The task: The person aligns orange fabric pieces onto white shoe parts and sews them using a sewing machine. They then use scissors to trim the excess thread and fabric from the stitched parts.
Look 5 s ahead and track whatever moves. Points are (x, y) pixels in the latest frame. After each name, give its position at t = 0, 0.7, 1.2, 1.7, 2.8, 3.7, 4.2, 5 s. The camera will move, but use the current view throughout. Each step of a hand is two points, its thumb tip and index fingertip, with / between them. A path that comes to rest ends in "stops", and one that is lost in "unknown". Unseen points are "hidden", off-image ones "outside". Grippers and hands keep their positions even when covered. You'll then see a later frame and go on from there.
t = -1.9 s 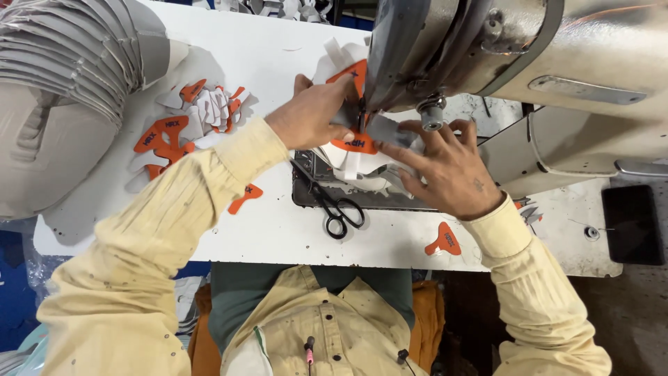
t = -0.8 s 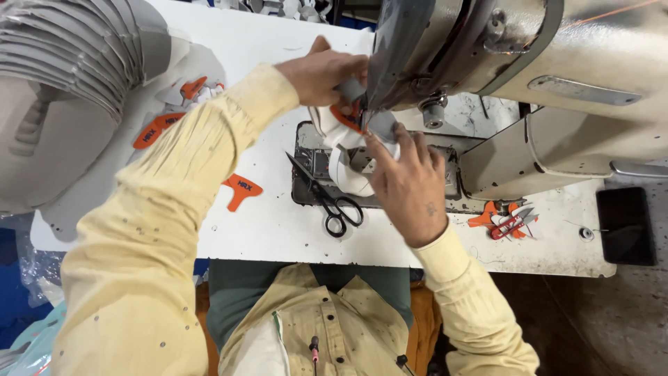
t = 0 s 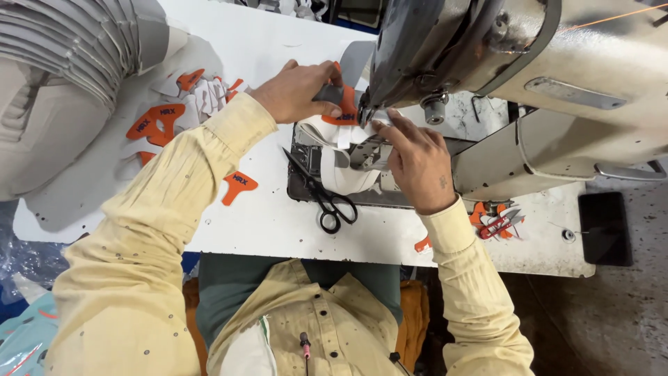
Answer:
black scissors: (323, 197) (323, 197) (323, 197) (303, 217) (319, 216) (334, 217) stops
grey-white shoe upper with orange patch: (357, 59) (303, 109) (302, 106) (290, 120) (290, 120) hidden hidden hidden
grey-white shoe upper with orange patch: (344, 123) (354, 143) (356, 134) (348, 150) (348, 150) (352, 143) (354, 142) (360, 153)
left hand: (339, 115)/(334, 82) (353, 149)/(335, 122) (355, 135)/(331, 128) (289, 161)/(262, 148) (307, 124)/(303, 122) (354, 127)/(351, 115) (354, 126)/(343, 118) (341, 176)/(345, 154)
right hand: (398, 147)/(377, 125) (395, 108)/(393, 100) (391, 103)/(395, 86) (320, 236)/(326, 208) (325, 228)/(334, 210) (368, 178)/(364, 154) (391, 165)/(380, 137) (387, 167)/(380, 145)

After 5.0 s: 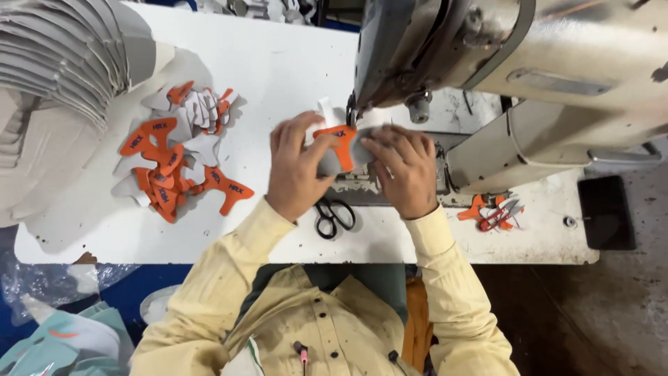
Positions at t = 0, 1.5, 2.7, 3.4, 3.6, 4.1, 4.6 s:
grey-white shoe upper with orange patch: (347, 146) (354, 116) (346, 115) stops
grey-white shoe upper: hidden hidden (36, 167) (320, 187) (322, 180) (314, 173) (314, 172)
left hand: (330, 170)/(331, 147) (326, 140)/(334, 122) (38, 214)/(3, 229) (245, 186)/(230, 169) (337, 211)/(324, 182) (339, 208)/(306, 167) (333, 204)/(325, 208)
right hand: (375, 158)/(365, 136) (391, 127)/(376, 114) (385, 235)/(375, 230) (369, 229)/(372, 208) (354, 222)/(371, 190) (361, 204)/(357, 190) (361, 206)/(356, 192)

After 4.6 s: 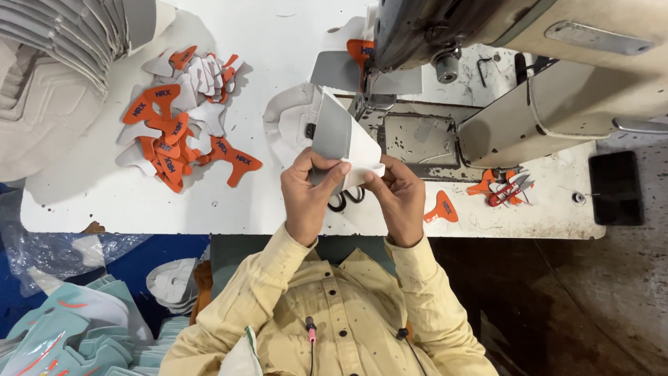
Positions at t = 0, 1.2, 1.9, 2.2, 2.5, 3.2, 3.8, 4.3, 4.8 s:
grey-white shoe upper: (326, 134) (332, 138) (333, 145) (338, 138) (335, 136) (329, 136) (330, 136) (323, 150) (381, 190)
orange HRX patch: (242, 164) (242, 164) (225, 159) (320, 173) (345, 161) (344, 165) (342, 166) (325, 179) (365, 210)
left hand: (345, 166)/(337, 171) (345, 164)/(325, 174) (229, 166)/(225, 163) (315, 173)/(312, 160) (343, 164)/(336, 153) (342, 167)/(334, 159) (341, 173)/(327, 159) (325, 185)/(318, 164) (366, 216)/(365, 180)
right hand: (373, 170)/(368, 157) (363, 174)/(365, 166) (372, 168)/(374, 161) (368, 165)/(371, 160) (368, 165)/(370, 158) (365, 169)/(366, 161) (359, 173)/(365, 164) (369, 191)/(363, 176) (406, 220)/(372, 201)

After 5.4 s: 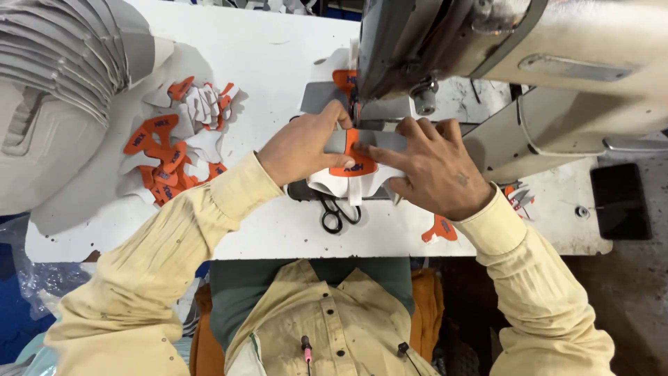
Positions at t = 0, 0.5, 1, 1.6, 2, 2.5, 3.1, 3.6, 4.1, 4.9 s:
grey-white shoe upper: (360, 159) (359, 145) (357, 146) (359, 145) (354, 133) (351, 126) (345, 123) (341, 128) (346, 144) (352, 138)
orange HRX patch: (354, 158) (354, 145) (353, 142) (354, 140) (345, 121) (339, 115) (338, 103) (332, 107) (339, 138) (341, 124)
left hand: (353, 164)/(340, 125) (352, 150)/(340, 112) (350, 141)/(338, 102) (346, 142)/(340, 104) (341, 118)/(364, 68) (336, 103)/(370, 78) (329, 103)/(343, 75) (326, 117)/(319, 80) (342, 151)/(315, 132) (349, 140)/(319, 131)
right hand: (396, 177)/(363, 147) (399, 162)/(363, 133) (399, 161)/(364, 132) (400, 166)/(380, 144) (374, 172)/(361, 136) (350, 166)/(350, 128) (376, 156)/(361, 121) (397, 146)/(365, 119) (394, 104)/(387, 90) (402, 163)/(399, 153)

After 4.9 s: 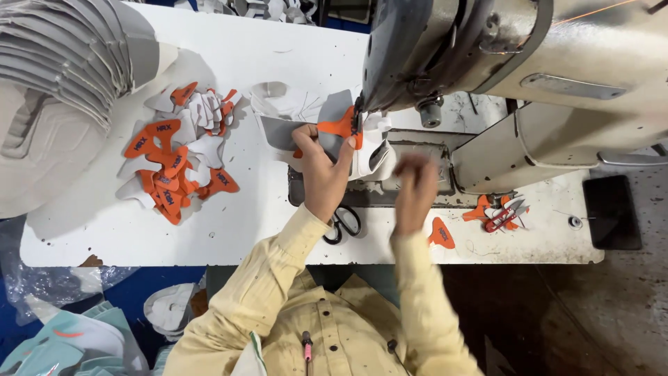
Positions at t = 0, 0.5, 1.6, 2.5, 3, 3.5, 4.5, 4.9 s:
black scissors: (340, 220) (326, 226) (310, 199) (346, 210) stops
grey-white shoe upper with orange patch: (284, 123) (284, 123) (274, 133) hidden hidden hidden hidden hidden
orange HRX patch: (345, 126) (340, 134) (340, 134) (348, 128) (342, 110) (338, 112) (347, 143) (352, 143)
left hand: (353, 142)/(324, 133) (320, 192)/(306, 183) (269, 161)/(250, 148) (355, 143)/(349, 135) (350, 124)/(346, 115) (351, 125)/(340, 122) (334, 170)/(340, 147) (350, 180)/(355, 157)
right hand: (403, 166)/(400, 156) (334, 246)/(334, 223) (300, 214)/(316, 210) (369, 187)/(367, 167) (375, 173)/(365, 147) (390, 167)/(374, 141) (398, 161)/(380, 141) (402, 135)/(382, 127)

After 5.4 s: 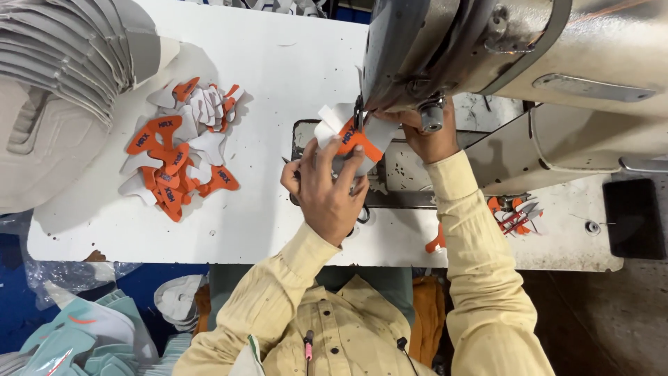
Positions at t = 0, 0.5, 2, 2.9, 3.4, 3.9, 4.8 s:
grey-white shoe upper: (357, 139) (363, 127) stops
orange HRX patch: (355, 141) (350, 123) (358, 111) stops
grey-white shoe upper: hidden hidden (42, 176) (323, 211) (331, 201) (332, 197) (319, 200)
left hand: (357, 175)/(358, 152) (334, 151)/(341, 136) (29, 214)/outside (349, 239)/(341, 208) (350, 226)/(339, 193) (341, 239)/(331, 230) (334, 235)/(323, 237)
right hand: (402, 114)/(380, 109) (408, 131)/(386, 120) (351, 238)/(348, 221) (372, 230)/(385, 208) (385, 225)/(373, 211) (378, 228)/(371, 213) (374, 229)/(360, 216)

